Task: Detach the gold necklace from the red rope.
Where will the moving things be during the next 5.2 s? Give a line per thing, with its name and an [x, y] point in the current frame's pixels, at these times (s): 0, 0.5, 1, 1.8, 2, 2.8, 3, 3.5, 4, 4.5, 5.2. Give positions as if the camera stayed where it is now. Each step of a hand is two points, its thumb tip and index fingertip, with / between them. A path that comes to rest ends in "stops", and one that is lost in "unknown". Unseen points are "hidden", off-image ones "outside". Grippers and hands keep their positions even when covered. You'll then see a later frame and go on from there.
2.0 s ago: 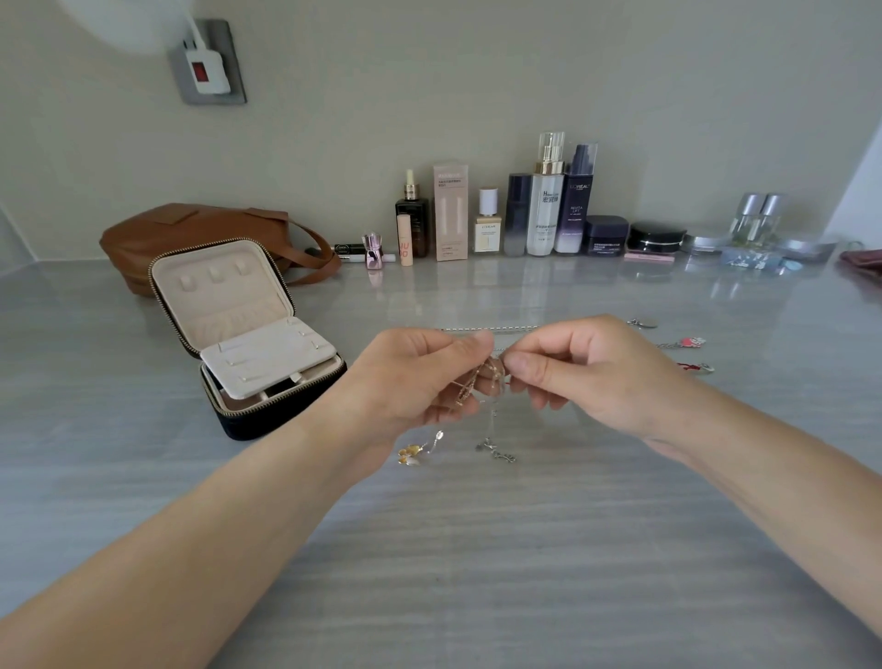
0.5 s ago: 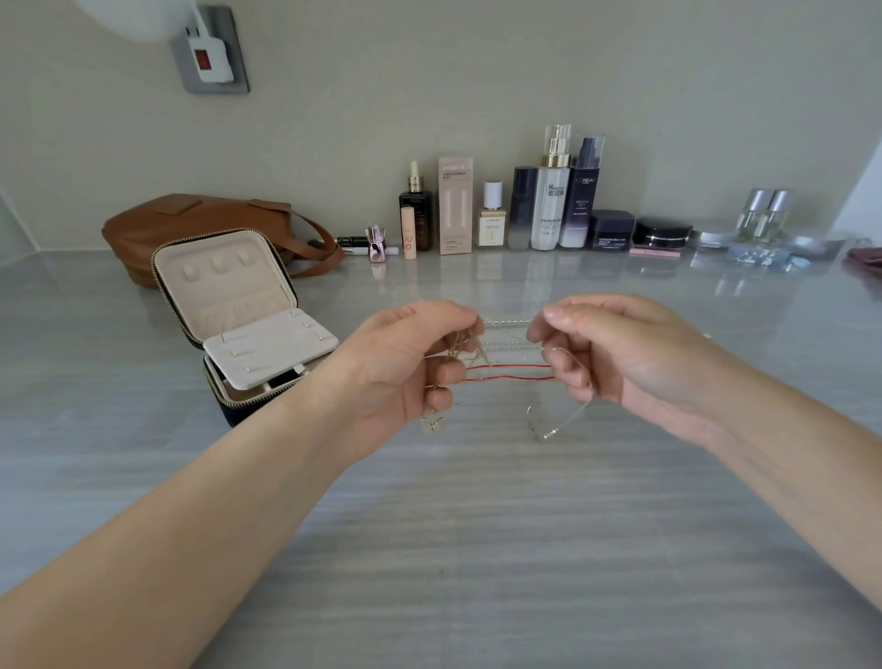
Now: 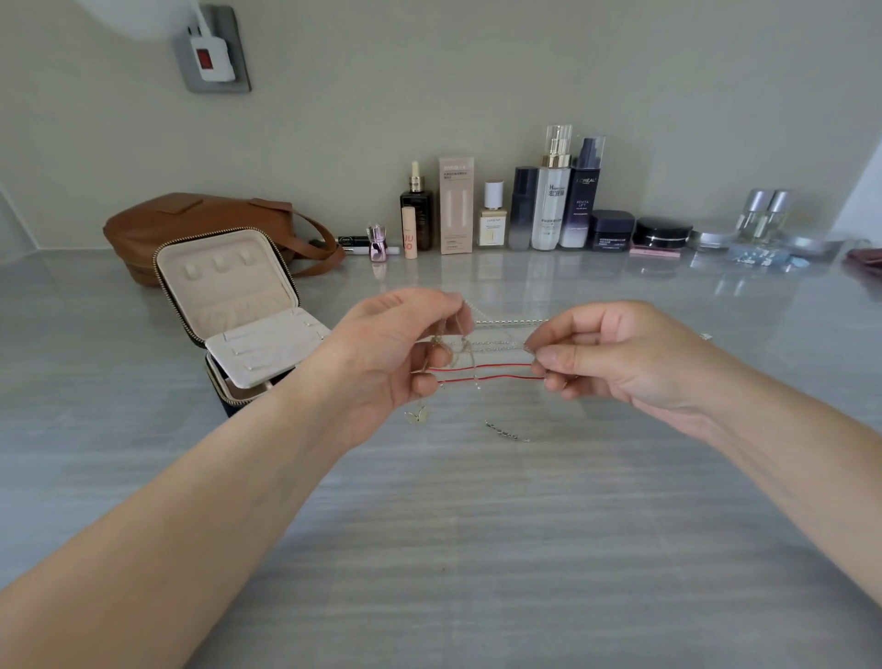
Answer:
tangled gold and silver necklaces: [466, 359] [483, 380] [452, 365] [457, 374] [453, 374] [453, 368] [453, 368] [475, 356] [476, 355] [502, 356] [526, 359]
left hand: [464, 305]/[472, 323] [507, 338]/[516, 361] [478, 298]/[486, 322] [485, 310]/[494, 334] [477, 306]/[487, 326] [464, 300]/[473, 316] [464, 305]/[473, 321] [469, 316]/[472, 339] [462, 314]/[468, 336] [466, 343]/[466, 369] [524, 371]/[521, 374]
right hand: [532, 364]/[526, 354] [494, 373]/[486, 369] [526, 341]/[528, 346] [458, 408]/[464, 410] [459, 409]/[456, 383] [473, 378]/[474, 387] [494, 353]/[491, 364] [520, 325]/[518, 340] [530, 313]/[541, 347] [532, 352]/[545, 358] [555, 324]/[556, 350]

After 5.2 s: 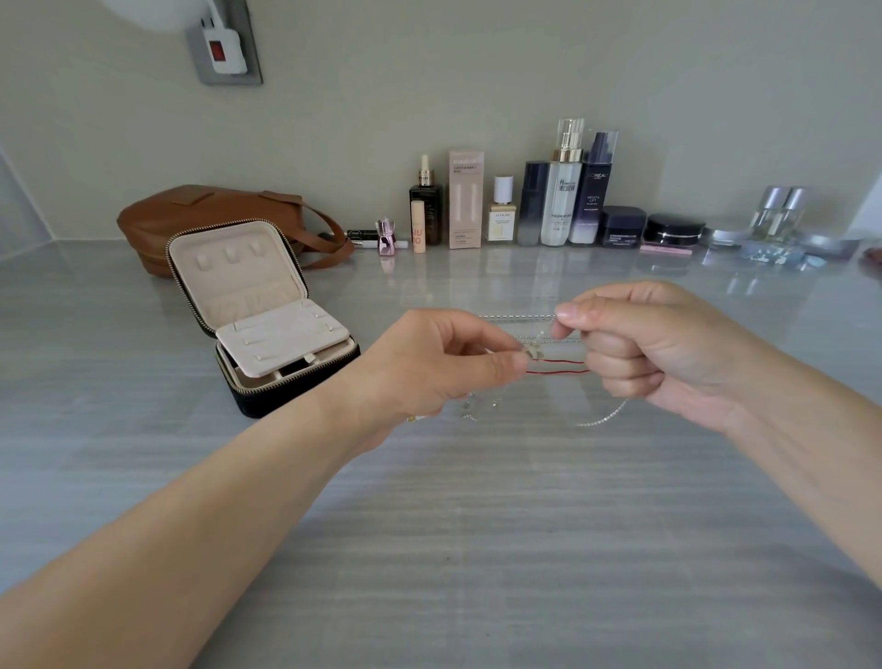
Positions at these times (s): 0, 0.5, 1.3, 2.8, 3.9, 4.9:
tangled gold and silver necklaces: [533, 352] [512, 346] [517, 355] [504, 355] [500, 372] [507, 387]
left hand: [532, 365]/[528, 367] [506, 321]/[501, 328] [517, 337]/[506, 362] [481, 323]/[503, 335] [496, 350]/[501, 364] [512, 381]/[504, 389]
right hand: [563, 318]/[564, 344] [532, 353]/[540, 363] [536, 334]/[551, 365] [526, 342]/[525, 371] [523, 375]/[529, 378] [519, 379]/[512, 387]

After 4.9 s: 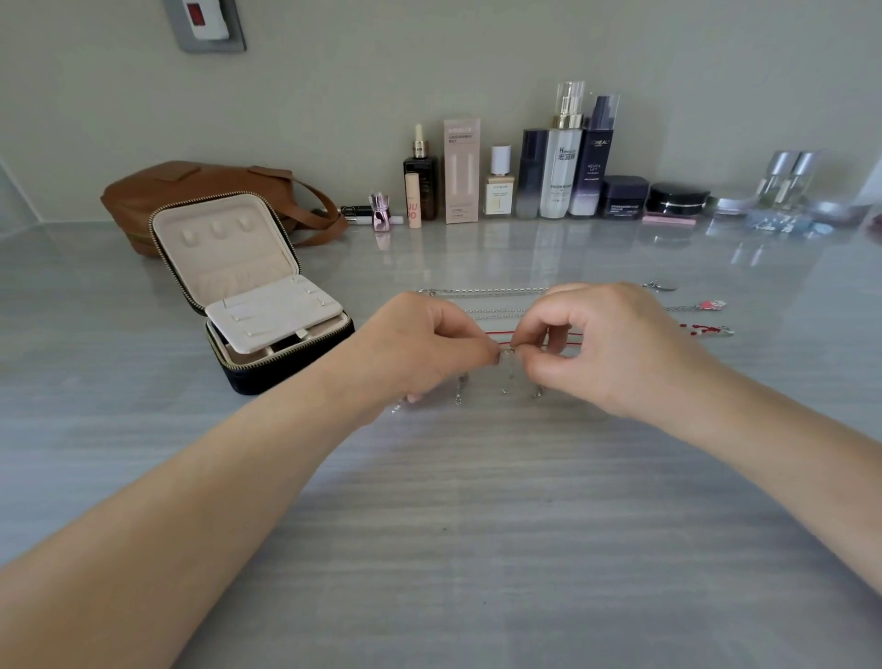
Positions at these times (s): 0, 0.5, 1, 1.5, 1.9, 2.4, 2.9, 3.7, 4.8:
tangled gold and silver necklaces: [504, 359] [488, 357] [501, 353] [509, 375] [484, 363] [485, 348] [488, 347] [495, 336] [499, 332]
left hand: [509, 352]/[501, 361] [504, 341]/[498, 358] [499, 330]/[514, 323] [505, 342]/[507, 350] [486, 333]/[491, 347] [476, 325]/[467, 342] [483, 329]/[478, 350] [493, 284]/[491, 304] [500, 286]/[498, 300]
right hand: [516, 350]/[509, 358] [510, 337]/[513, 343] [505, 334]/[512, 331] [506, 356]/[514, 349] [522, 352]/[521, 348] [544, 323]/[541, 322] [555, 322]/[572, 310] [549, 309]/[569, 296] [547, 322]/[559, 315]

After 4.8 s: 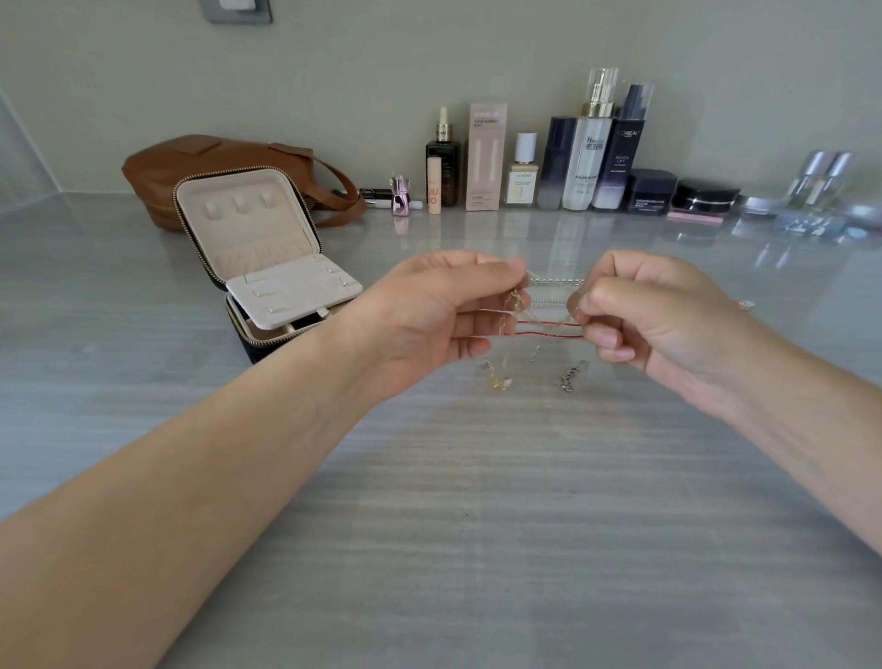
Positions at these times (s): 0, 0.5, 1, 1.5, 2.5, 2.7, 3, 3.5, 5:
tangled gold and silver necklaces: [526, 320] [525, 336] [529, 335] [528, 338] [538, 335] [537, 329] [534, 313] [528, 313] [542, 335]
left hand: [532, 272]/[529, 286] [532, 287]/[532, 303] [534, 299]/[529, 315] [531, 297]/[524, 315] [541, 322]/[532, 319] [537, 311]/[528, 311] [521, 289]/[520, 294] [516, 282]/[515, 288] [518, 305]/[528, 317]
right hand: [575, 313]/[589, 305] [519, 317]/[535, 310] [529, 310]/[537, 326] [529, 313]/[542, 339] [551, 294]/[557, 319] [552, 292]/[571, 320] [552, 288]/[574, 321] [550, 295]/[557, 322] [555, 286]/[559, 316]

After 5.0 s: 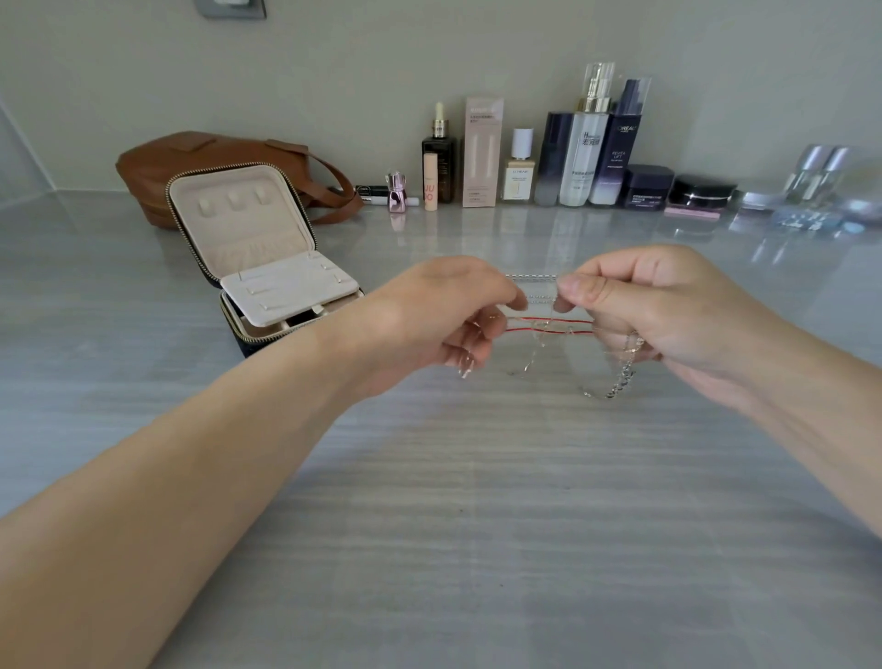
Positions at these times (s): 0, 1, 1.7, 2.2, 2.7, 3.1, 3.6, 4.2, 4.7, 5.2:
tangled gold and silver necklaces: [537, 331] [554, 353] [541, 333] [540, 323] [529, 325] [518, 315] [511, 314] [508, 328] [500, 331] [509, 329]
left hand: [513, 300]/[524, 312] [574, 344]/[568, 347] [538, 320]/[546, 331] [523, 302]/[531, 314] [505, 300]/[513, 319] [492, 288]/[499, 303] [493, 252]/[497, 276] [510, 289]/[509, 314] [510, 284]/[504, 313] [513, 279]/[512, 307]
right hand: [550, 281]/[554, 311] [564, 275]/[563, 311] [564, 314]/[563, 327] [576, 285]/[584, 312] [614, 264]/[628, 285] [591, 265]/[585, 292] [586, 284]/[593, 313] [571, 275]/[575, 300] [537, 371]/[555, 393] [525, 325]/[534, 351]

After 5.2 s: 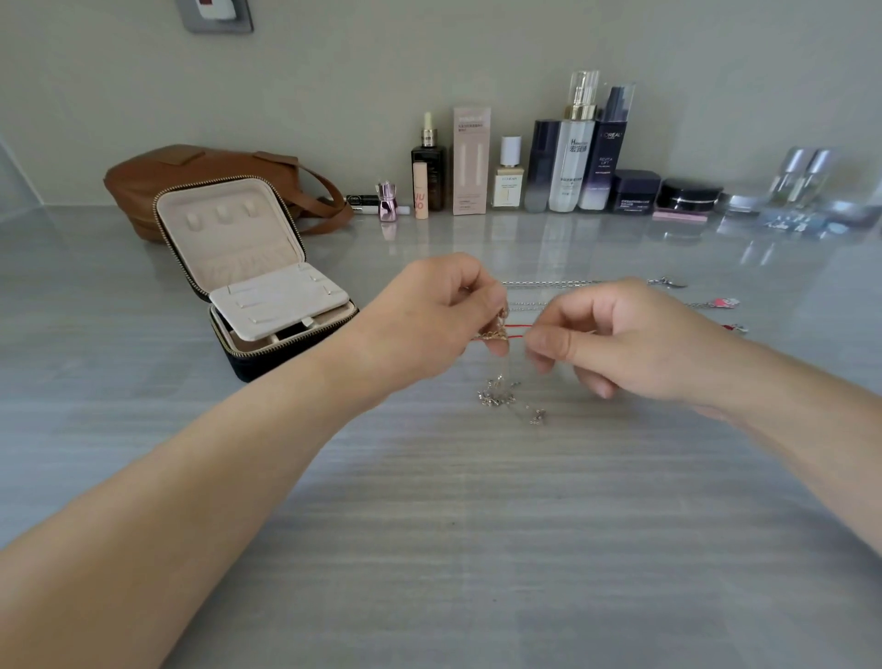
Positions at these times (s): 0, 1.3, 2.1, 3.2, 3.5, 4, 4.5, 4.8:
tangled gold and silver necklaces: [499, 338] [514, 324] [515, 304] [517, 314] [515, 316] [523, 316] [520, 354] [514, 363]
left hand: [501, 288]/[501, 317] [504, 291]/[511, 316] [495, 273]/[495, 296] [502, 284]/[477, 311] [485, 259]/[469, 283] [500, 276]/[505, 293] [495, 327]/[497, 347] [501, 325]/[500, 348]
right hand: [514, 335]/[524, 360] [550, 293]/[548, 314] [556, 291]/[552, 310] [543, 307]/[566, 317] [561, 300]/[590, 311] [543, 295]/[605, 316] [552, 345]/[585, 361] [542, 348]/[578, 366]

